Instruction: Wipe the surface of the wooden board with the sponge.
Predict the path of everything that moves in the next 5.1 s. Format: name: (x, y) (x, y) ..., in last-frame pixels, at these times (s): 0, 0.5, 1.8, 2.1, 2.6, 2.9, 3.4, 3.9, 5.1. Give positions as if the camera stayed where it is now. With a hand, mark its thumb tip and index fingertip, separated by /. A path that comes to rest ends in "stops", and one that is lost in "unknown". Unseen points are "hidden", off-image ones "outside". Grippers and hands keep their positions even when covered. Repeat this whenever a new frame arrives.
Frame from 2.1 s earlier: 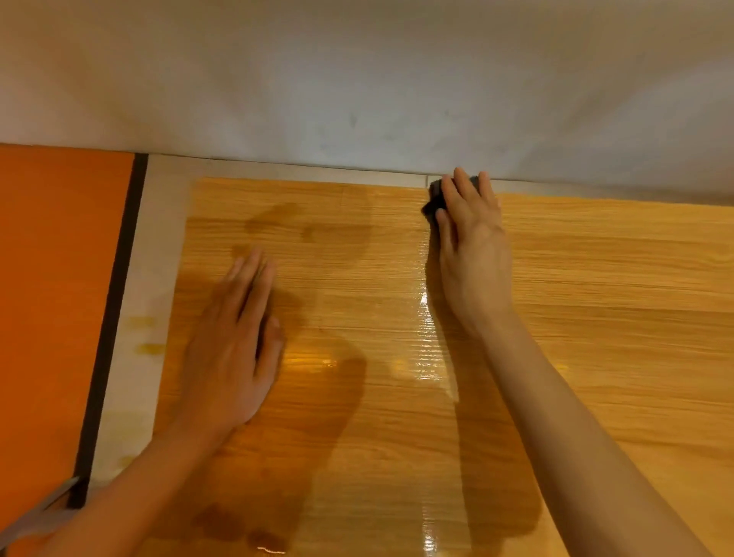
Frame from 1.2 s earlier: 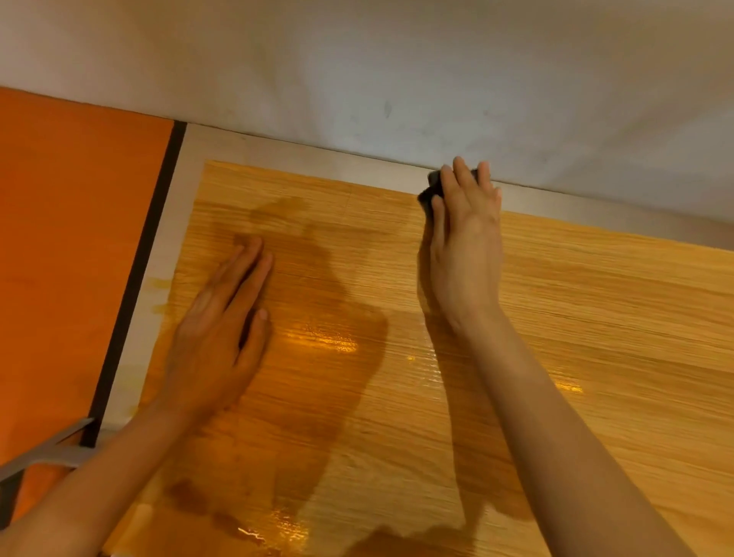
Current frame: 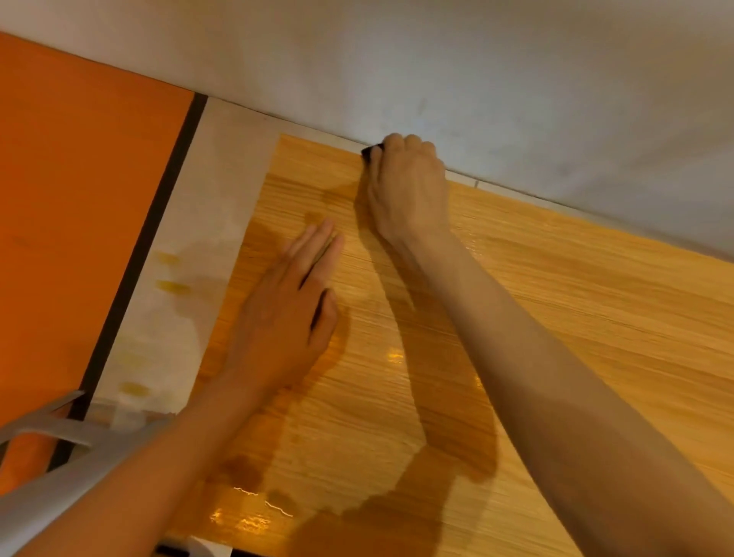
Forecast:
dark gray sponge: (387, 157) (379, 158) (313, 145) (324, 201) (372, 187) (361, 266) (353, 156) (279, 160) (266, 172)
left hand: (332, 286)/(335, 233) (274, 299)/(263, 245) (272, 308)/(261, 254) (276, 308)/(265, 253) (274, 307)/(261, 253) (278, 312)/(260, 255) (265, 351)/(240, 300) (270, 345)/(241, 298) (249, 358)/(220, 315)
right hand: (385, 142)/(387, 150) (377, 137)/(382, 145) (295, 159)/(313, 122) (310, 223)/(326, 183) (356, 204)/(376, 170) (339, 297)/(354, 250) (342, 152)/(341, 133) (267, 177)/(263, 172) (244, 166)/(266, 176)

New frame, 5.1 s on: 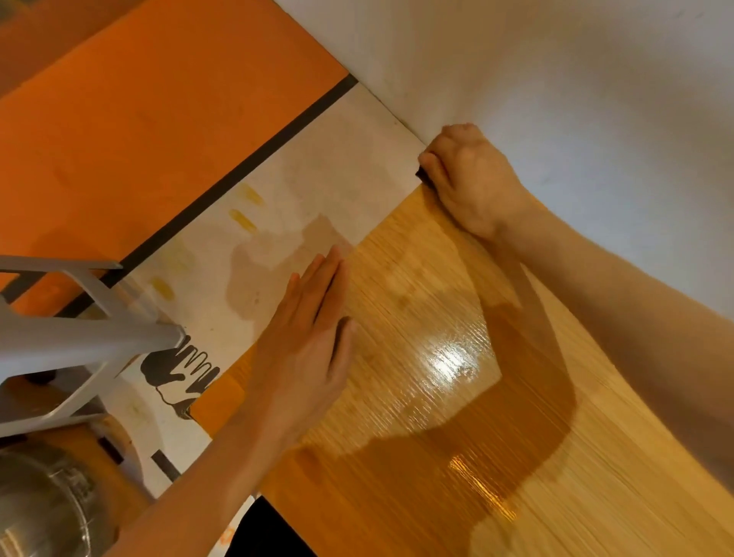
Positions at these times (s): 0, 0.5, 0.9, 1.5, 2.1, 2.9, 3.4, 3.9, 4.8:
dark gray sponge: (438, 165) (411, 195) (409, 264) (413, 199) (357, 307) (449, 325) (387, 390) (305, 351) (289, 319)
left hand: (349, 314)/(339, 263) (298, 352)/(284, 297) (297, 350)/(285, 297) (296, 351)/(284, 296) (297, 350)/(285, 294) (293, 347)/(283, 293) (292, 348)/(282, 292) (249, 380)/(233, 332) (249, 374)/(224, 325)
right hand: (429, 151)/(431, 168) (402, 190)/(392, 173) (405, 284)/(396, 242) (398, 207)/(409, 175) (340, 324)/(349, 281) (435, 331)/(454, 296) (369, 400)/(390, 350) (296, 380)/(298, 330) (262, 316)/(277, 314)

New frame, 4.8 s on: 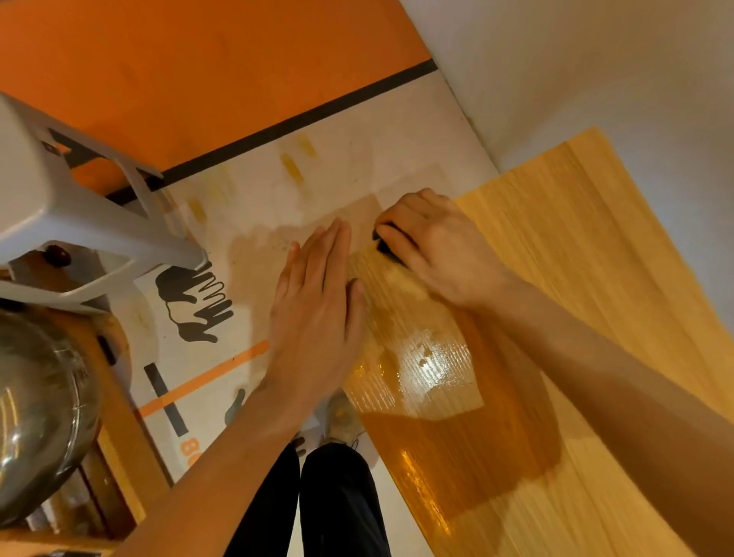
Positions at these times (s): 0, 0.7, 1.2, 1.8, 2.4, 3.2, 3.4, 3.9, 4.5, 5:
dark gray sponge: (399, 235) (463, 200) (469, 213) (420, 270) (365, 349) (417, 446) (366, 360) (325, 333) (291, 299) (313, 291)
left hand: (351, 275)/(336, 223) (312, 309)/(295, 257) (315, 312)/(292, 260) (329, 350)/(301, 292) (333, 341)/(307, 283) (318, 337)/(279, 273) (320, 329)/(281, 267) (299, 324)/(285, 268) (289, 351)/(278, 303) (273, 331)/(277, 279)
right hand: (382, 222)/(382, 231) (456, 180)/(452, 199) (462, 217)/(464, 183) (409, 280)/(420, 237) (352, 367)/(359, 316) (399, 459)/(425, 405) (350, 375)/(375, 325) (314, 356)/(324, 304) (279, 294)/(273, 283) (314, 333)/(311, 274)

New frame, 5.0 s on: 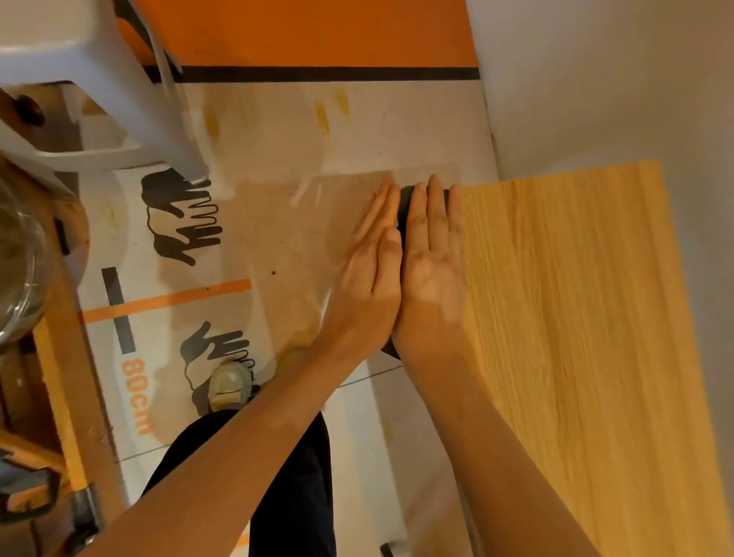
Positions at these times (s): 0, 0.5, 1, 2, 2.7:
dark gray sponge: (420, 211) (450, 352) (531, 426) (620, 373) (483, 302)
left hand: (390, 231)/(394, 188) (405, 257)/(399, 209) (537, 384)/(538, 397) (614, 323)/(623, 326) (490, 289)/(487, 255)
right hand: (402, 253)/(426, 194) (428, 374)/(456, 331) (510, 422)/(545, 369) (633, 354)/(687, 326) (524, 310)/(521, 288)

